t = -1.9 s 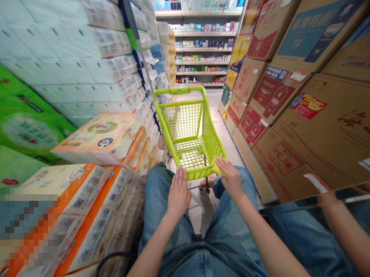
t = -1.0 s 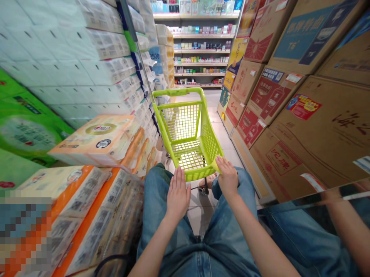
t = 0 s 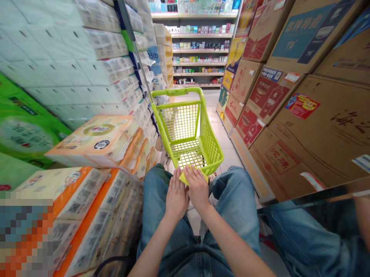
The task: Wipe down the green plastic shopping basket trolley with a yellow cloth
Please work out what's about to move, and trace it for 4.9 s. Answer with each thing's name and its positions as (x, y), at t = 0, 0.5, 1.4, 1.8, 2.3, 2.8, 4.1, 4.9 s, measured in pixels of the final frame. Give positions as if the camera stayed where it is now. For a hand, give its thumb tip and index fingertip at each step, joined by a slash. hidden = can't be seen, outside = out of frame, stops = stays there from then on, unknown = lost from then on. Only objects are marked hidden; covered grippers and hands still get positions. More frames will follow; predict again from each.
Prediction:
yellow cloth: (184, 178) (218, 165) (204, 171) (205, 174) (183, 179) (218, 166) (203, 175) (205, 174)
right hand: (194, 182)/(184, 168) (224, 174)/(214, 158) (209, 177)/(199, 162) (213, 177)/(202, 166) (192, 182)/(182, 170) (223, 174)/(214, 160) (211, 178)/(199, 167) (213, 179)/(202, 164)

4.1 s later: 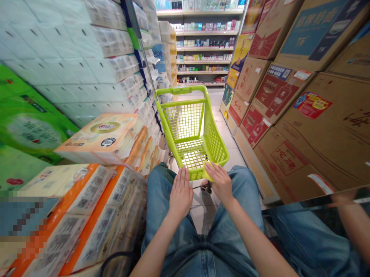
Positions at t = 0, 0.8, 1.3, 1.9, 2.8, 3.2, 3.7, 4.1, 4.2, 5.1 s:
green plastic shopping trolley: (191, 134) (192, 134) (191, 134) (191, 133) (192, 134) (195, 131) (205, 124) (209, 127) (211, 129) (207, 138)
yellow cloth: (208, 174) (210, 173) (189, 175) (211, 170) (223, 162) (214, 156) (179, 149) (179, 153) (182, 155) (203, 152)
left hand: (189, 185)/(188, 169) (189, 185)/(188, 169) (188, 186)/(188, 169) (189, 185)/(188, 169) (190, 182)/(186, 167) (188, 166)/(180, 153) (175, 141)/(166, 134) (172, 143)/(167, 133) (172, 144)/(167, 134) (165, 159)/(164, 150)
right hand: (216, 177)/(204, 165) (218, 178)/(207, 163) (199, 182)/(189, 167) (218, 176)/(210, 160) (229, 167)/(219, 159) (219, 159)/(211, 154) (181, 150)/(179, 146) (181, 155)/(176, 150) (186, 155)/(179, 150) (208, 156)/(198, 146)

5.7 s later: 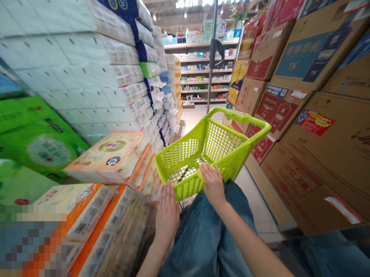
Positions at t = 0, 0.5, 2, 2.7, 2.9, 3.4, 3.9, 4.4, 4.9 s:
yellow cloth: (202, 172) (212, 167) (212, 167) (210, 169) (190, 180) (210, 169) (183, 188) (177, 189) (208, 170)
right hand: (209, 181)/(198, 166) (218, 177)/(205, 162) (218, 175)/(206, 161) (216, 177)/(203, 163) (197, 185)/(186, 173) (216, 177)/(203, 164) (191, 190)/(177, 181) (186, 191)/(174, 180) (214, 179)/(201, 165)

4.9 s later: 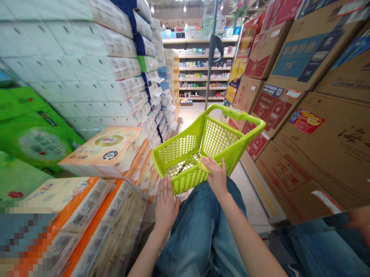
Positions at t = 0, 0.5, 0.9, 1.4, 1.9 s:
yellow cloth: (204, 165) (183, 179) (183, 177) (202, 166) (177, 184)
right hand: (210, 174)/(198, 160) (192, 181)/(179, 172) (190, 181)/(180, 169) (209, 173)/(196, 161) (185, 185)/(171, 176)

